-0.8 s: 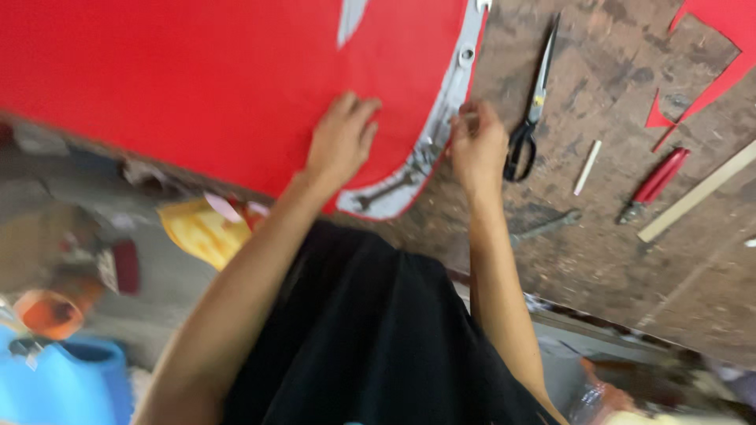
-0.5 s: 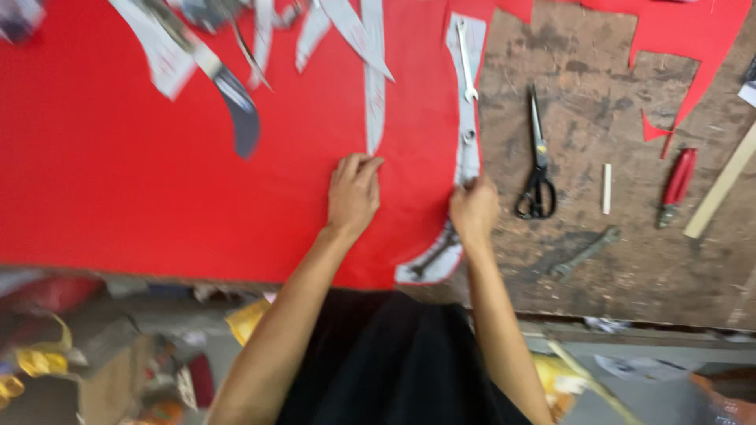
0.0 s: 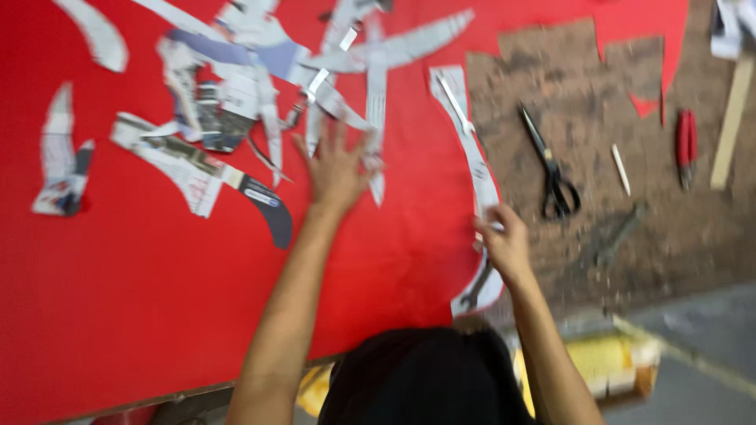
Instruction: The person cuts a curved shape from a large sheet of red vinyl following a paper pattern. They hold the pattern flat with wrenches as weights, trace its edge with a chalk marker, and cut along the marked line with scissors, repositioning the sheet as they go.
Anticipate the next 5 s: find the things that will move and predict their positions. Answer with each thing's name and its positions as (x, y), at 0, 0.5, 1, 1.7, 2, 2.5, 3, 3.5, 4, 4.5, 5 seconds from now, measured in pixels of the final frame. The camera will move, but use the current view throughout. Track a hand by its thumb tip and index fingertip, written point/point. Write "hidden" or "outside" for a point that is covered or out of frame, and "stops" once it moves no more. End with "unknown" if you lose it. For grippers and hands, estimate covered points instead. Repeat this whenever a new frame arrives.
long silver combination wrench: (480, 215) (520, 206) (591, 247) (596, 251) stops
small silver combination wrench: (455, 104) (455, 104) (453, 116) (371, 131) (409, 157) (409, 157) (409, 157) (409, 157) (409, 157) (409, 157) hidden
dark open-ended wrench: (478, 283) (478, 283) (478, 283) (471, 285) (483, 273) (543, 274) (634, 194) (619, 204) (604, 213) stops
long curved newspaper pattern: (482, 179) (482, 179) (482, 179) (482, 179) (482, 197) (485, 201) (495, 177) (455, 165) (478, 185) (454, 157) (459, 190)
curved red vinyl strip: (495, 179) (495, 179) (495, 179) (495, 179) (498, 196) (496, 205) (518, 155) (467, 154) (480, 160) (481, 158) (488, 189)
white chalk marker: (621, 170) (621, 170) (621, 170) (621, 170) (621, 170) (621, 170) (621, 170) (614, 159) (578, 194) (558, 198) (553, 224)
black-handled scissors: (549, 165) (549, 165) (549, 165) (549, 165) (549, 165) (549, 165) (549, 165) (549, 165) (549, 165) (556, 166) (570, 153)
left hand: (383, 168)/(372, 130) (401, 224)/(408, 203) (460, 123)/(482, 119) (357, 126)/(360, 114) (466, 187)/(493, 183) (489, 207)/(491, 201) (528, 149)/(504, 110) (481, 189)/(439, 173) (492, 178)/(490, 157) (465, 152)/(451, 116) (493, 236)/(473, 194)
right hand: (474, 222)/(478, 216) (509, 225)/(515, 214) (566, 254)/(585, 254) (482, 275)/(493, 258) (490, 280)/(509, 262) (562, 265)/(572, 257) (644, 184)/(681, 164) (612, 158)/(627, 145) (583, 196)/(578, 176) (563, 201)/(561, 179) (563, 205)/(538, 215)

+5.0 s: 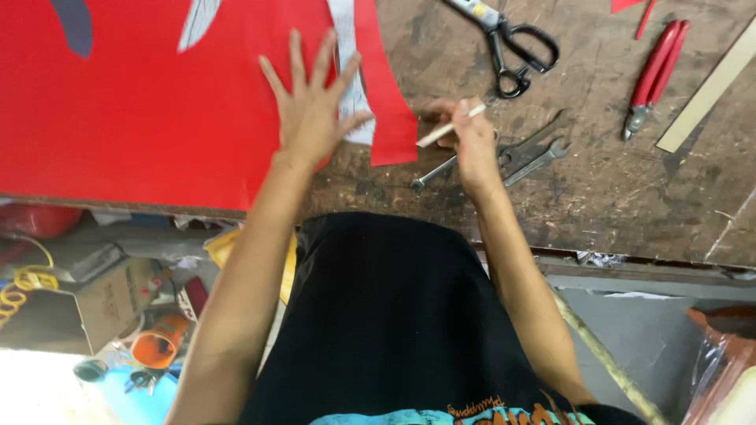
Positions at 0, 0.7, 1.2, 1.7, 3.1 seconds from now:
white chalk marker: (450, 125) (417, 152) (413, 144) (424, 141) (422, 148)
left hand: (374, 119)/(358, 51) (395, 159)/(398, 86) (395, 159)/(398, 85) (399, 161)/(397, 80) (397, 161)/(404, 96)
right hand: (464, 100)/(435, 107) (404, 145)/(399, 139) (407, 139)/(399, 134) (415, 138)/(411, 130) (413, 143)/(409, 137)

